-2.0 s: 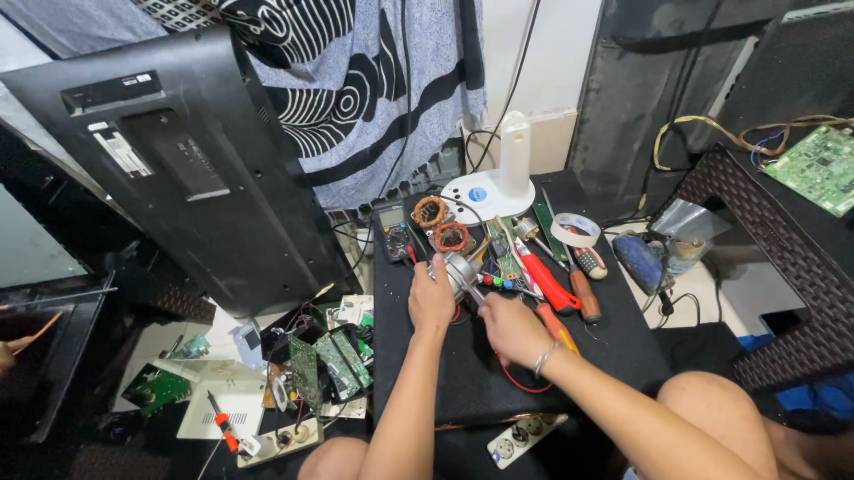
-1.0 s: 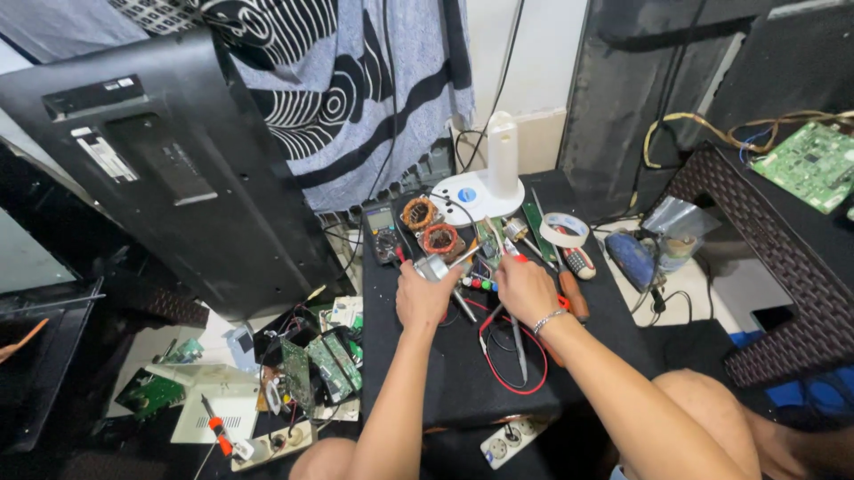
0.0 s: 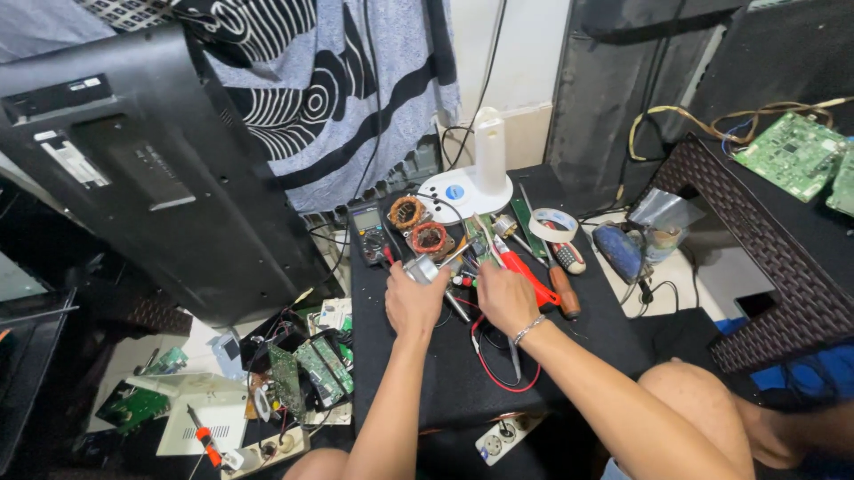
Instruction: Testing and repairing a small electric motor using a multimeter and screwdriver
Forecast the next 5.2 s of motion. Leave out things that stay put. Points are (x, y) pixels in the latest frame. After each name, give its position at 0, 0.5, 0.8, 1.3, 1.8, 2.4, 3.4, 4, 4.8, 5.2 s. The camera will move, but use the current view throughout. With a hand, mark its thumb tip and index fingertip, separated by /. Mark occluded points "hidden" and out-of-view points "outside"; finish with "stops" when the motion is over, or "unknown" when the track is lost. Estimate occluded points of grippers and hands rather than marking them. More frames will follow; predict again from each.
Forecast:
silver electric motor: (422, 271) (424, 269) (424, 268) (444, 270) (418, 256) (443, 267) (424, 268) (434, 270) (447, 280) (450, 282)
red utility knife: (526, 275) (526, 275) (526, 275) (526, 275) (526, 275) (526, 275) (510, 261) (487, 235) (475, 249) (475, 253)
left hand: (447, 270)/(402, 266) (450, 271)/(403, 263) (448, 270)/(404, 258) (466, 286)/(431, 246) (441, 263)/(400, 236) (460, 283)/(435, 243) (410, 245)/(411, 254) (414, 243)/(424, 262) (435, 249)/(438, 272) (438, 253)/(437, 274)
right hand: (480, 279)/(485, 279) (479, 276)/(484, 276) (476, 272)/(474, 274) (497, 224)/(500, 213) (489, 241)/(470, 206) (517, 248)/(485, 240) (509, 250)/(506, 244) (488, 245)/(496, 219) (483, 250)/(476, 239) (482, 251)/(477, 244)

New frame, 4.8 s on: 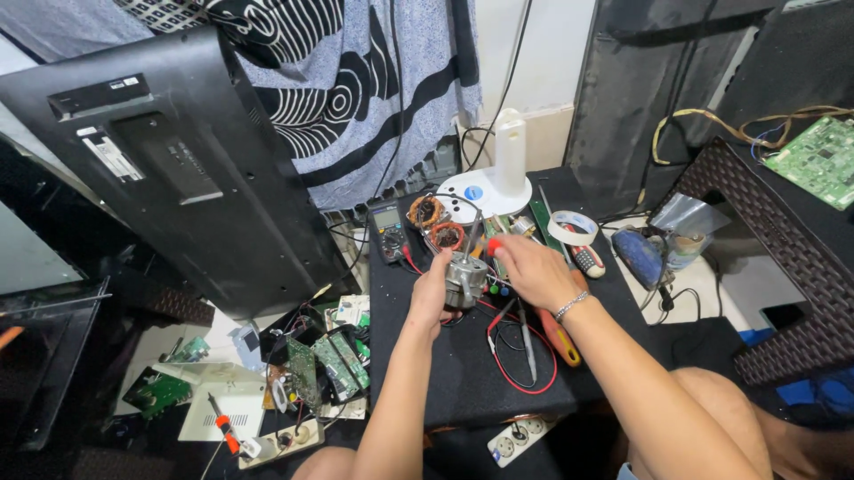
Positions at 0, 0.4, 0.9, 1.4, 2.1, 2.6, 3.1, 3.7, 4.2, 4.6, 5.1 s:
red utility knife: (496, 248) (496, 252) (521, 231) (523, 239) (495, 271) (496, 253) (495, 251) (509, 245) (522, 240) (526, 236) (505, 252)
left hand: (453, 249)/(455, 272) (456, 253)/(453, 274) (460, 258)/(446, 272) (473, 271)/(450, 277) (466, 259)/(446, 275) (459, 257)/(442, 274) (454, 258)/(453, 280) (458, 257)/(452, 278) (458, 263)/(436, 277) (473, 266)/(455, 278) (455, 256)/(444, 275)
right hand: (501, 251)/(494, 241) (500, 252)/(495, 245) (500, 241)/(512, 229) (507, 261)/(513, 255) (492, 275)/(500, 273) (490, 264)/(504, 265) (491, 258)/(499, 260) (484, 263)/(500, 272) (504, 241)/(515, 233) (500, 246)/(510, 247) (499, 258)/(501, 249)

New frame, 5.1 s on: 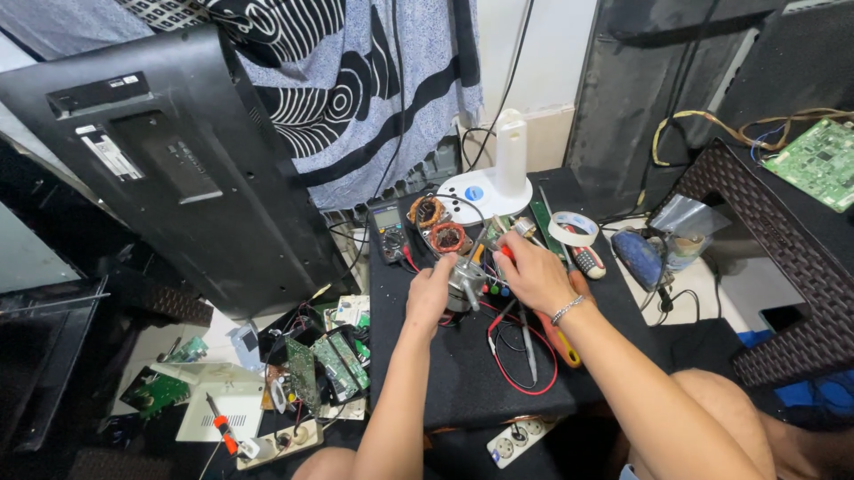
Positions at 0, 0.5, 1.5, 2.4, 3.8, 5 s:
red utility knife: (507, 251) (488, 262) (488, 272) (522, 274) (506, 259) (520, 232)
left hand: (457, 255)/(446, 274) (461, 254)/(444, 271) (461, 258)/(436, 270) (456, 255)/(438, 269) (451, 247)/(477, 282) (460, 258)/(463, 284)
right hand: (501, 257)/(502, 248) (489, 267)/(487, 261) (486, 269)/(491, 269) (484, 268)/(486, 263) (491, 267)/(484, 254) (497, 240)/(505, 217)

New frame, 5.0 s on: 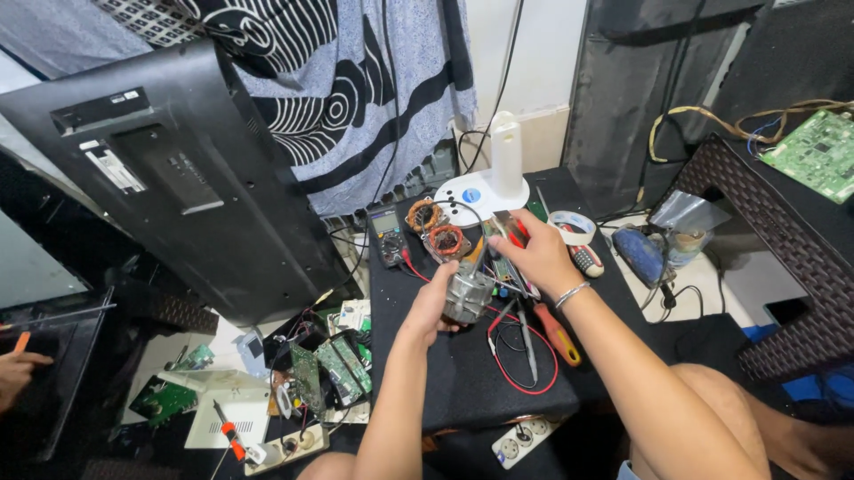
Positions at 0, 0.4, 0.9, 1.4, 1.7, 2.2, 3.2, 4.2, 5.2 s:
silver electric motor: (467, 295) (466, 296) (465, 285) (455, 279) (459, 280) (462, 281) (464, 282) (466, 281) (442, 265)
red utility knife: (516, 233) (516, 242) (518, 238) (496, 247) (505, 243) (500, 252) (503, 244) (509, 248) hidden
left hand: (458, 261)/(462, 286) (463, 264)/(459, 278) (444, 251)/(465, 273) (432, 240)/(452, 277) (434, 244)/(450, 279) (451, 256)/(454, 283) (442, 245)/(467, 282) (453, 254)/(459, 285) (416, 242)/(444, 260)
right hand: (493, 242)/(501, 219) (491, 260)/(504, 257) (492, 235)/(508, 230) (491, 254)/(489, 243) (500, 247)/(499, 235) (494, 258)/(495, 247) (494, 249)/(493, 239) (503, 250)/(507, 245) (524, 270)/(532, 269)

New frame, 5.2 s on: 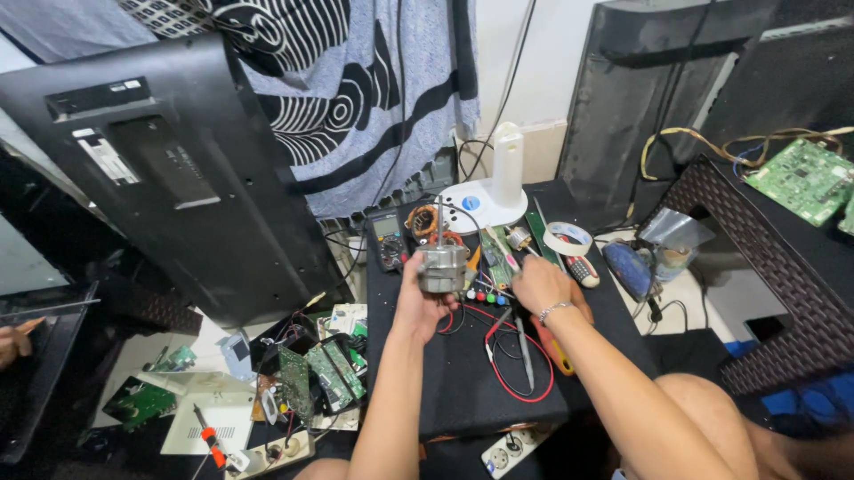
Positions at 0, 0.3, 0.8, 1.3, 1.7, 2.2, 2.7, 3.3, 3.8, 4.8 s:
silver electric motor: (442, 268) (439, 264) (442, 261) (460, 264) (469, 258) (459, 262) (450, 259) (462, 255) (459, 271) (455, 268)
red utility knife: hidden hidden hidden (548, 295) (548, 295) (548, 295) (528, 281) (512, 290) (497, 272) (507, 302)
pink and white toothbrush: (508, 257) (473, 246) (480, 242) (486, 254) (552, 235) (557, 228) (520, 238) stops
left hand: (418, 245)/(444, 264) (416, 244)/(438, 262) (407, 245)/(461, 259) (436, 244)/(468, 261) (444, 248)/(479, 262) (444, 249)/(455, 251) (440, 251)/(443, 249) (467, 257)/(451, 253) (446, 247)/(454, 253) (438, 249)/(447, 253)
right hand: (521, 276)/(528, 275) (507, 263)/(506, 252) (503, 254)/(505, 246) (454, 294)/(474, 233) (465, 286)/(483, 226) (526, 249)/(540, 244) (529, 293)/(534, 274) (487, 263)/(488, 252) (481, 269)/(479, 255) (482, 267)/(488, 259)

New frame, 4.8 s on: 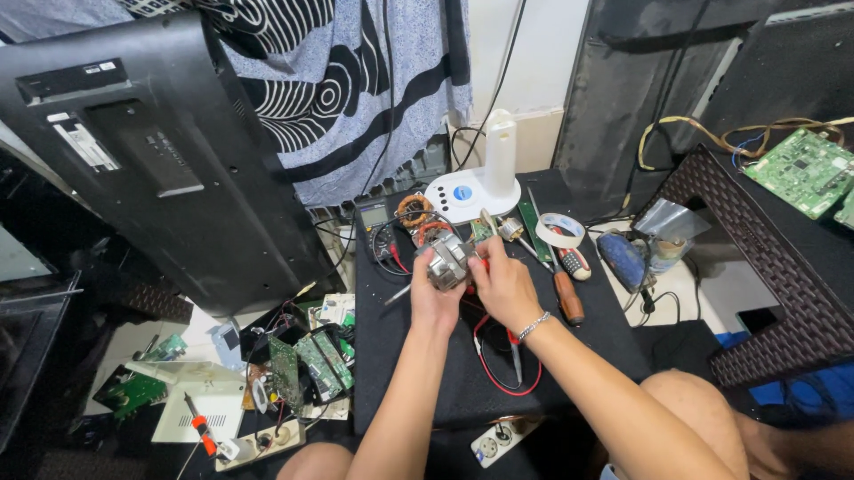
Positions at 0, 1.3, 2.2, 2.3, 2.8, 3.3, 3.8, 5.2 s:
red utility knife: (496, 300) (511, 328) (507, 330) (507, 333) (507, 331) (501, 309) (508, 337) (512, 335)
left hand: (429, 244)/(439, 248) (425, 243)/(437, 247) (426, 247)/(438, 255) (424, 247)/(436, 255) (424, 249)/(437, 256) (430, 246)/(441, 256) (426, 248)/(439, 257) (433, 257)/(419, 254)
right hand: (473, 262)/(480, 254) (468, 271)/(471, 266) (465, 277)/(463, 262) (464, 280)/(462, 265) (464, 279)/(457, 262) (466, 277)/(457, 260) (465, 278)/(461, 264) (480, 278)/(477, 263)

